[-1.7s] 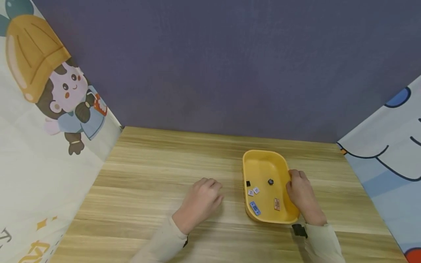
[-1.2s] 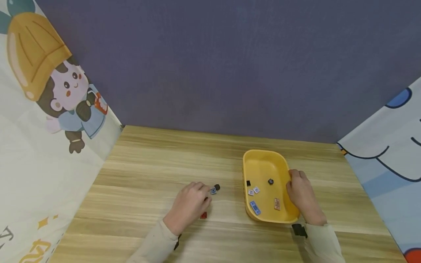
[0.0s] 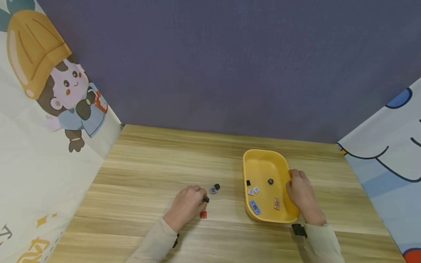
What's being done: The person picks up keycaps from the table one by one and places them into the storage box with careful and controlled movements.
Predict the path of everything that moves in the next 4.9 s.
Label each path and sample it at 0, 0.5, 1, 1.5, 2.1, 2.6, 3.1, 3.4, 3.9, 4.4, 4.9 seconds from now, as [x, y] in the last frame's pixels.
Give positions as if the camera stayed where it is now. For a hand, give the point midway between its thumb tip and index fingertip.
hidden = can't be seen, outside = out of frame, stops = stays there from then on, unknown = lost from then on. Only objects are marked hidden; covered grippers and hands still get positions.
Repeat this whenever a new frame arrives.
black keycap: [207, 199] [207, 199] [207, 199] [212, 189] [227, 182] [253, 186] [264, 191] [262, 194] [259, 200] stops
left hand: [207, 202] [206, 203] [207, 202] [212, 192] [229, 185] [255, 188] [267, 193] [267, 194] [253, 190] [227, 197] [209, 211]

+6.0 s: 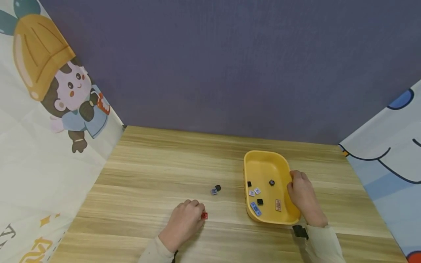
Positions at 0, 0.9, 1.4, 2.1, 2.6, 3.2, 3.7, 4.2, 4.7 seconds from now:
red keycap: [205, 216] [204, 214] [213, 199] [256, 184] [266, 187] [263, 197] stops
left hand: [204, 221] [202, 219] [211, 203] [254, 187] [266, 191] [258, 188] [231, 192] [213, 195] [211, 196]

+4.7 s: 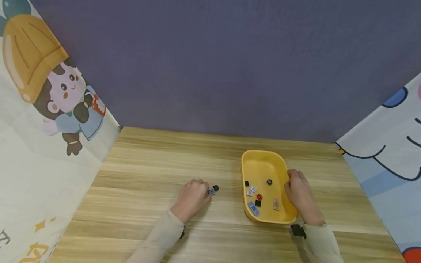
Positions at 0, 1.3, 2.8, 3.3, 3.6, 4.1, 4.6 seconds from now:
gray-blue keycap: [212, 192] [214, 188] [260, 190] [254, 198] stops
left hand: [209, 197] [211, 192] [261, 193] [251, 189] [233, 191] [216, 194] [213, 193]

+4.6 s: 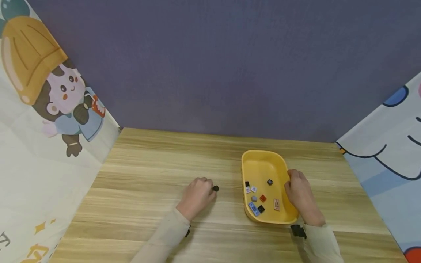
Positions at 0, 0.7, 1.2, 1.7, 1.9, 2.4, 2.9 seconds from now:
black keycap: [216, 188] [216, 188] [216, 188] [221, 184] [227, 182] [258, 180] [267, 182]
left hand: [213, 193] [216, 193] [215, 193] [220, 190] [226, 188] [258, 183] [267, 186]

